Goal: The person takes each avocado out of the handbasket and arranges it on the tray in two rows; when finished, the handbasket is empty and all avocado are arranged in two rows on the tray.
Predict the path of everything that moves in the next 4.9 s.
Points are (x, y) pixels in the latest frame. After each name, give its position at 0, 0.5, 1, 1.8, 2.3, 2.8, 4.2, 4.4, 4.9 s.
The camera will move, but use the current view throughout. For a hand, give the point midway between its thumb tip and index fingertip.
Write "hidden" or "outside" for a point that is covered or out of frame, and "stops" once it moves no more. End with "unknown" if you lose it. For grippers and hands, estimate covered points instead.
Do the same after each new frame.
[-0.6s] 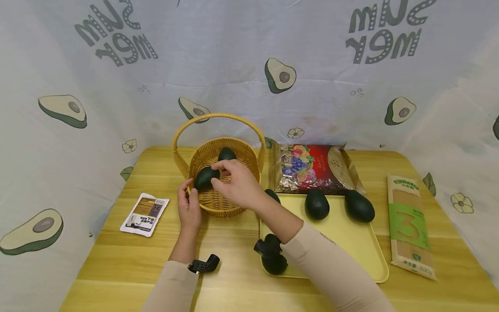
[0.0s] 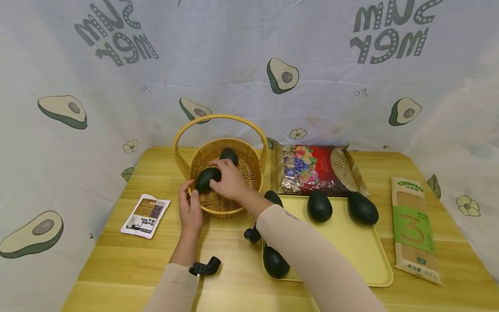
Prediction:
dark green avocado: (207, 179) (206, 181) (206, 182) (208, 180) (208, 174) (210, 160) (280, 193) (289, 198) (305, 210)
right hand: (217, 172) (213, 182) (215, 181) (217, 179) (217, 173) (217, 160) (285, 195) (293, 198) (306, 202)

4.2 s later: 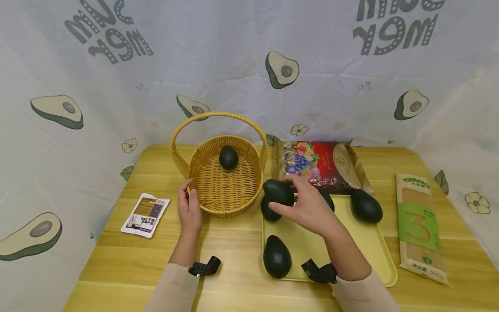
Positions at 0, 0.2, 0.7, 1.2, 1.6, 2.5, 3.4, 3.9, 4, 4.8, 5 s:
dark green avocado: (279, 192) (288, 198) (305, 210) (318, 222) (327, 239) (330, 262) (328, 258) stops
right hand: (285, 194) (293, 197) (306, 201) (320, 210) (328, 231) (329, 253) (334, 237) (308, 201) (296, 194) (234, 149) (233, 149)

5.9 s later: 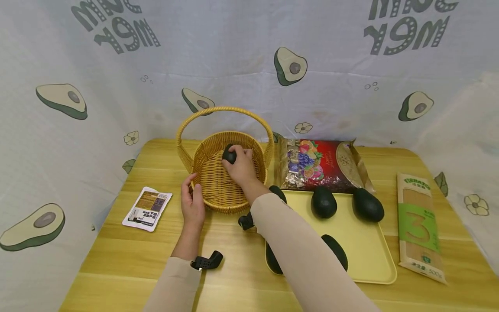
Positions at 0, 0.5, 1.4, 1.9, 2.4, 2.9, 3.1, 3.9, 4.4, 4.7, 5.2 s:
dark green avocado: (230, 155) (227, 157) (221, 150) (225, 145) (239, 156) (290, 169) (305, 171) (354, 196) (376, 230) (383, 250) (385, 262)
right hand: (234, 155) (232, 155) (226, 149) (231, 144) (243, 154) (296, 165) (313, 166) (366, 191) (383, 225) (385, 245) (389, 252)

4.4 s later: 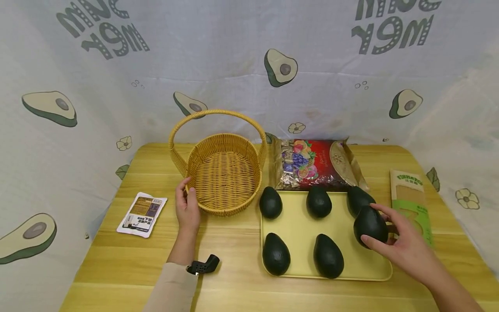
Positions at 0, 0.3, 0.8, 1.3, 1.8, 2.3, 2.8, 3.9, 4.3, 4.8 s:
dark green avocado: (370, 227) (377, 247) (380, 259) (377, 257) (375, 256) (378, 256) (373, 256) (382, 259) stops
right hand: (376, 222) (379, 242) (384, 248) (384, 244) (380, 245) (380, 243) (375, 242) (383, 246) (378, 244) (377, 246)

